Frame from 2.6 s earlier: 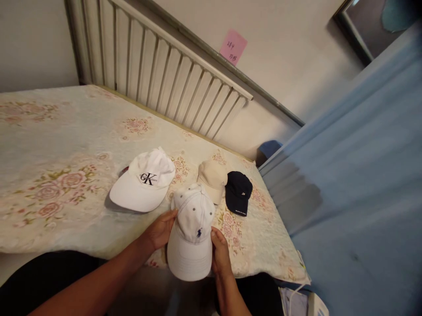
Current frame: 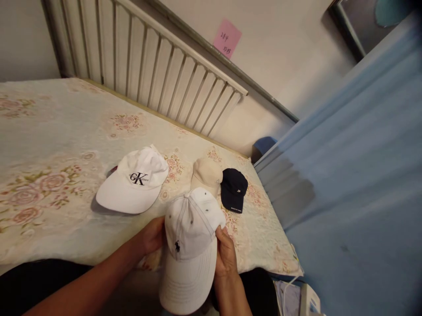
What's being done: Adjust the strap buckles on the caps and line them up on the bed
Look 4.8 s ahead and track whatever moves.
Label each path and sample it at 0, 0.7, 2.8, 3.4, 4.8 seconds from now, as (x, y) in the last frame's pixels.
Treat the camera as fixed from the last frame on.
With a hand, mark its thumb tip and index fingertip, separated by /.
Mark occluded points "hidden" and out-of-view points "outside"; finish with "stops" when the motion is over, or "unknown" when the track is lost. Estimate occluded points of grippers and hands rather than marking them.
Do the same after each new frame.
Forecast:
white cap with polo player logo: (190, 248) (211, 228) (202, 228) (201, 232) (196, 202)
left hand: (177, 221)/(183, 220) (181, 246)/(195, 223) (180, 227)/(187, 223) (182, 233)/(191, 228) (180, 224)/(187, 210)
right hand: (216, 225)/(214, 213) (232, 208)/(229, 205) unknown

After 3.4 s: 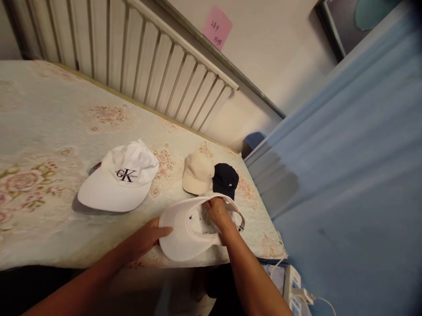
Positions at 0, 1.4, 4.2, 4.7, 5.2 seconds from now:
white cap with polo player logo: (194, 226) (189, 197) (178, 258) (198, 250) (227, 223)
left hand: (175, 228)/(184, 223) (172, 220)/(180, 206) unknown
right hand: (206, 201)/(201, 201) (181, 238)/(181, 234) (211, 281)/(198, 276) (232, 280)/(217, 266) (263, 255)/(253, 240)

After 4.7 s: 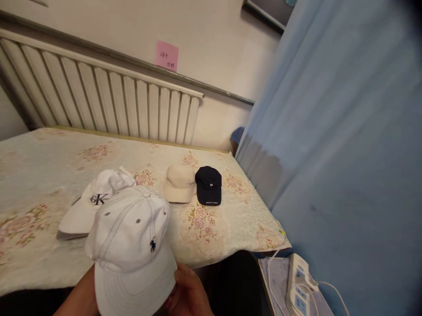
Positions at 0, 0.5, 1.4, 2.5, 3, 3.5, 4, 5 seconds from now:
white cap with polo player logo: (131, 250) (188, 222) (242, 183) hidden (233, 185) stops
right hand: (174, 274)/(165, 264) (219, 246)/(211, 234) (250, 203)/(253, 201) unknown

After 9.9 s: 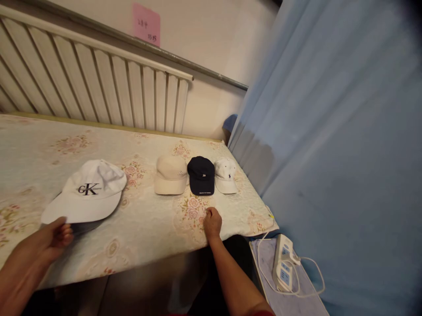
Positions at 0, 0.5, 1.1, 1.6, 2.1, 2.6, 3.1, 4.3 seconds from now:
white cap with CK logo: hidden (93, 182) (130, 189) (160, 219) (152, 241) (150, 252) (151, 258) (147, 263)
right hand: (211, 213)/(206, 210) (210, 213)/(206, 211) (190, 214)/(189, 214) (180, 217)/(178, 207) (178, 230)/(174, 220) (179, 235)/(173, 226) (178, 237)/(173, 229) (183, 236)/(177, 226)

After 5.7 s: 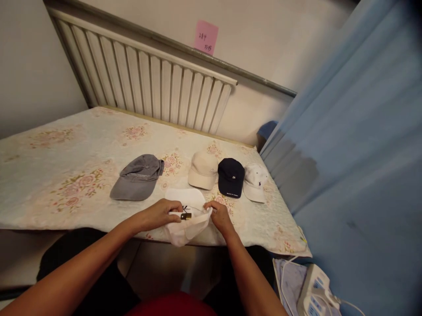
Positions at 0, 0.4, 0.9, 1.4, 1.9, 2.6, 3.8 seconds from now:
right hand: (211, 211)/(205, 209) (203, 226)/(198, 219) (205, 239)/(203, 235) (210, 220)/(207, 210) (194, 220)/(194, 219) (187, 223)/(191, 222) (196, 215)/(197, 220)

